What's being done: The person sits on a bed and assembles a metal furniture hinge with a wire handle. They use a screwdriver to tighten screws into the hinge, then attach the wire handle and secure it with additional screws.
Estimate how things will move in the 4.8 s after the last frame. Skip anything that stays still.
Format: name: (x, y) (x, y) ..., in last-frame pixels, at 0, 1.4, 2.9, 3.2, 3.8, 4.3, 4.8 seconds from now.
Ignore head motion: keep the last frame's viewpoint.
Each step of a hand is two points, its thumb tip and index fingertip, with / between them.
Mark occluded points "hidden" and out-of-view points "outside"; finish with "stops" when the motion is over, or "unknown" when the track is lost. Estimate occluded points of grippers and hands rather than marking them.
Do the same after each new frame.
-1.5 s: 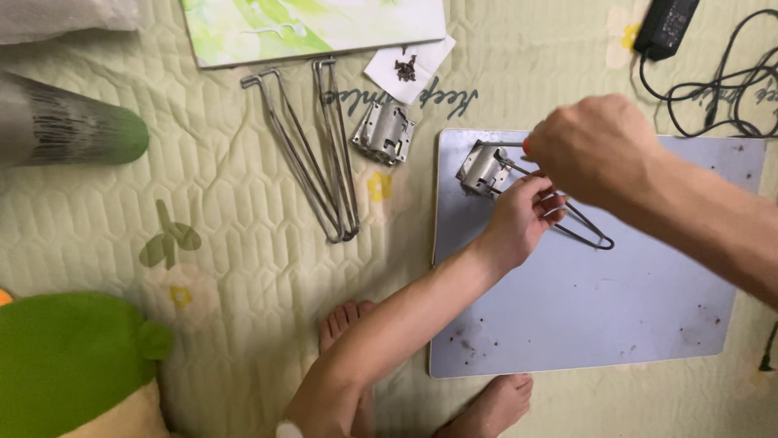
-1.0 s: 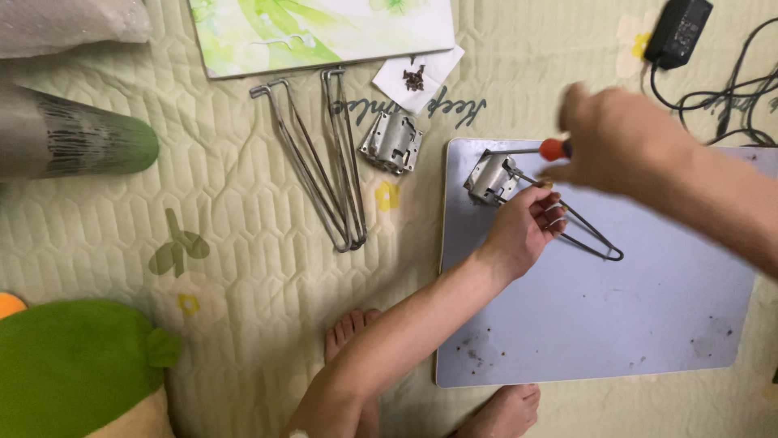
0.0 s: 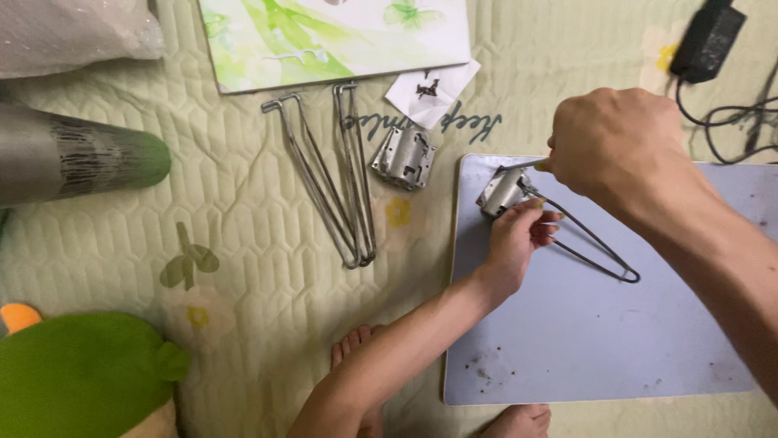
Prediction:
screwdriver with orange and blue handle: (543, 163) (528, 193) (554, 229) (587, 267) (602, 295) (616, 298) (566, 274)
small dark screw: hidden (422, 98) (462, 124) (480, 160) (494, 206) (499, 210) (494, 236)
left hand: (536, 209)/(542, 207) (425, 113)/(424, 91) (442, 114)/(450, 97) (459, 159)/(468, 148) (480, 203)/(489, 192) (480, 215)/(485, 189) (510, 231)/(525, 230)
right hand: (546, 165)/(576, 155) (536, 214)/(553, 202) (564, 252)/(568, 234) (598, 295)/(609, 270) (615, 327)/(634, 295) (629, 329)/(646, 303) (585, 296)/(591, 269)

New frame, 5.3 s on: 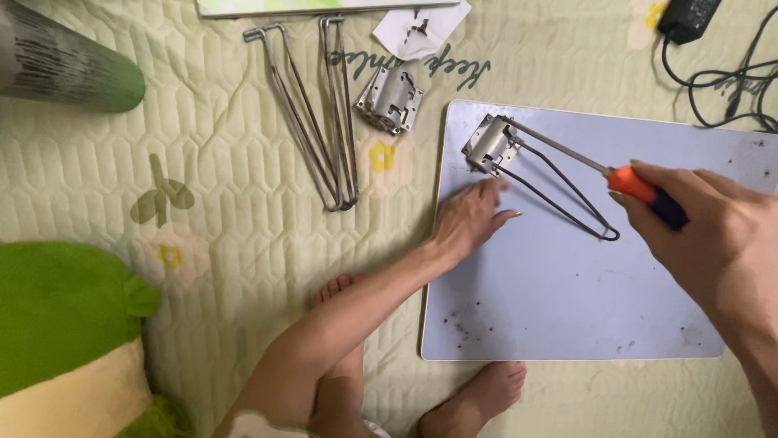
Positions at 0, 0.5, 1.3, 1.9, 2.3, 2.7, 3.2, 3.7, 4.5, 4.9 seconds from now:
screwdriver with orange and blue handle: (603, 172) (591, 193) (561, 173) (554, 157) (546, 150) (538, 143) (514, 137) (513, 128) stops
small dark screw: (503, 118) (490, 130) (475, 143) (473, 146) (469, 146) (468, 145) (468, 143) (470, 140) hidden hidden
left hand: (519, 207)/(506, 181) (531, 193)/(528, 169) (535, 191)/(524, 181) (536, 191)/(523, 180) (536, 192)/(524, 181) (536, 192)/(523, 182) (537, 191)/(519, 182) (536, 193)/(529, 175) (524, 132)/(523, 117) (528, 148)/(519, 108)
right hand: (618, 189)/(639, 163) (614, 220)/(625, 188) (579, 189)/(590, 172) (577, 173)/(581, 150) (571, 161)/(571, 140) (563, 149)/(566, 139) (558, 141)/(541, 127) (533, 121)/(559, 115) (552, 130)/(553, 98) (540, 128)/(606, 118)

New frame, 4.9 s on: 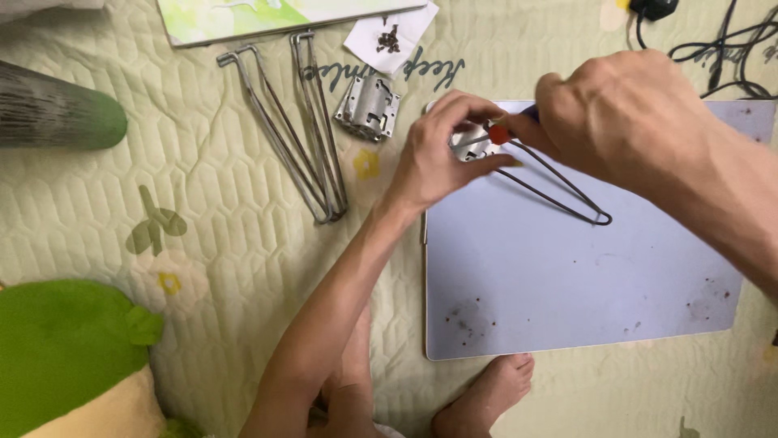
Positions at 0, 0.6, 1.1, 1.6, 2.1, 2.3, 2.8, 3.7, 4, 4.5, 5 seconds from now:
screwdriver with orange and blue handle: (495, 135) (495, 135) (497, 130) (500, 139) (522, 145) (530, 147) (536, 175) (549, 143) (531, 174) (507, 135) (510, 133)
small dark screw: hidden hidden hidden hidden hidden hidden (449, 151) (449, 151) (449, 151) (451, 142) (453, 134)
left hand: (512, 153)/(498, 114) (504, 152)/(511, 119) (508, 150)/(512, 119) (524, 154)/(519, 133) (539, 152)/(522, 149) (550, 170)/(531, 159) (566, 171)/(540, 171) (576, 177)/(564, 154) (568, 196)/(550, 172) (512, 172)/(476, 147) (518, 189)/(502, 180)
right hand: (521, 133)/(586, 118) (509, 144)/(576, 135) (550, 131)/(543, 103) (511, 154)/(575, 146) (557, 155)/(548, 133) (567, 148)/(578, 127) (543, 182)/(566, 188) (592, 149)/(612, 129) (545, 195)/(597, 197) (551, 138)/(565, 128) (538, 142)/(546, 143)

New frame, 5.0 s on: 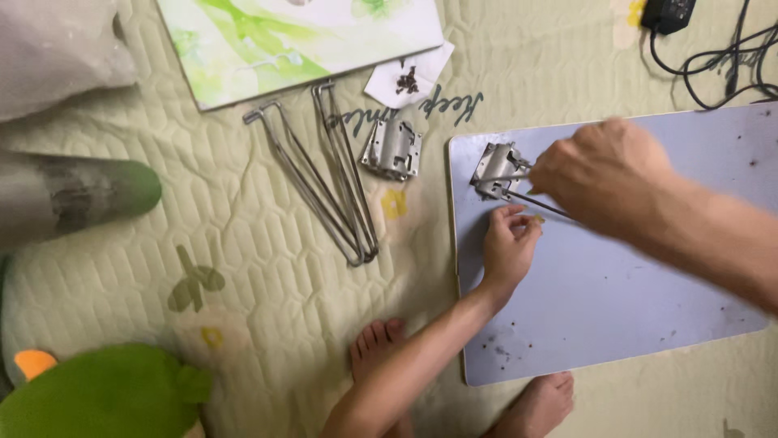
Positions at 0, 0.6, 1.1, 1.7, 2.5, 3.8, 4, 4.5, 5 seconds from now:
screwdriver with orange and blue handle: (530, 176) hidden hidden (525, 174) (533, 194) (522, 186) (522, 182) (522, 178) (523, 173)
left hand: (538, 219)/(521, 208) (535, 216)/(513, 202) (534, 209)/(517, 198) (532, 207)/(522, 197) (527, 215)/(518, 204) (523, 216)/(508, 200) stops
right hand: (559, 184)/(567, 185) (549, 198)/(543, 183) (539, 179)/(544, 159) (574, 179)/(581, 174) (572, 190)/(586, 191) (524, 187)/(559, 192) (534, 195)/(559, 193) (541, 203)/(533, 200) (541, 182)/(550, 176)

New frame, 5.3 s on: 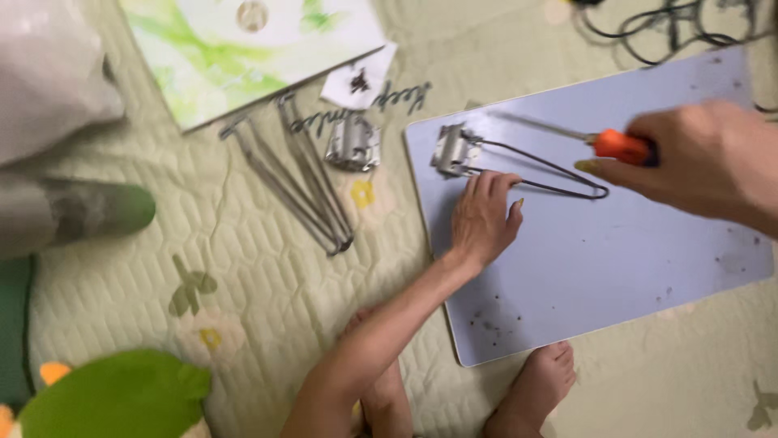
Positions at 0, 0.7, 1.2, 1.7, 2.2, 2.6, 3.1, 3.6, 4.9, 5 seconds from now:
screwdriver with orange and blue handle: (588, 139) (656, 235) (590, 229) (551, 218) (555, 217) (543, 207) (542, 206) (540, 195) (550, 212) (550, 212)
dark hairpin wire handle: (537, 172) (550, 166) (515, 116) (457, 100) (447, 90) stops
small dark screw: hidden hidden hidden hidden hidden hidden (341, 65) hidden (492, 130) (493, 131)
left hand: (516, 208)/(512, 181) (536, 172)/(560, 161) (488, 126)/(511, 110) (455, 130)/(452, 85) (341, 53)/(332, 50) (355, 69)/(333, 56) (344, 70)/(333, 67) (397, 85)/(386, 64) (484, 133)/(491, 127) (485, 134)/(491, 128)
right hand: (594, 168)/(638, 162) (621, 235)/(608, 254) (569, 243)/(567, 260) (539, 235)/(538, 243) (540, 232)/(539, 246) (529, 222)/(528, 235) (527, 221)/(526, 234) (527, 212)/(527, 222) (556, 226)/(564, 227) (556, 227)/(565, 228)

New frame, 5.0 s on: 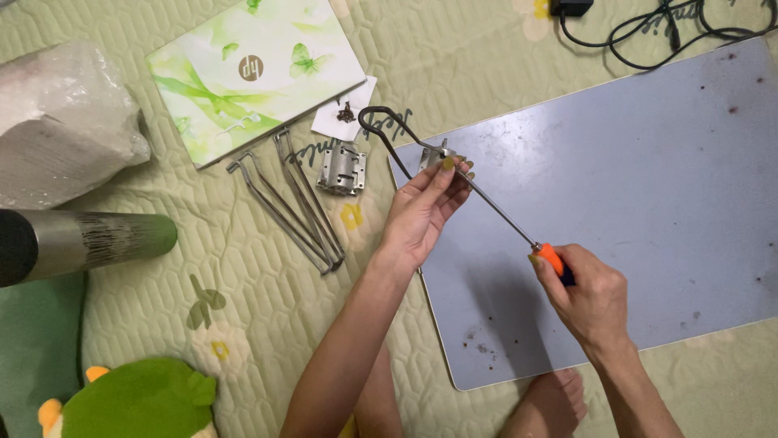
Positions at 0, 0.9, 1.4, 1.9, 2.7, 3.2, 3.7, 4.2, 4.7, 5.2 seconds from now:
screwdriver with orange and blue handle: (530, 242) (565, 240) (552, 222) (538, 189) (541, 168) (544, 161) (535, 157) (529, 189) (515, 187) (480, 176)
small dark screw: (455, 165) (511, 149) (488, 145) (464, 150) (466, 142) (469, 138) (459, 145) (455, 180) (448, 182) (439, 178)
left hand: (445, 169)/(455, 163) (432, 190)/(444, 176) (449, 184)/(438, 165) (448, 197)/(447, 187) (422, 106)/(437, 120) (419, 111)/(410, 151) (437, 116)/(423, 149) (433, 115)/(443, 126) (444, 117)/(449, 120) (445, 117)/(449, 123)
right hand: (536, 257)/(549, 258) (569, 253)/(571, 256) (558, 242)/(568, 239) (551, 213)/(571, 199) (558, 186)/(575, 171) (561, 179)/(578, 165) (558, 174)/(570, 157) (555, 203)/(561, 188) (540, 197)/(541, 183) (510, 186)/(501, 171)

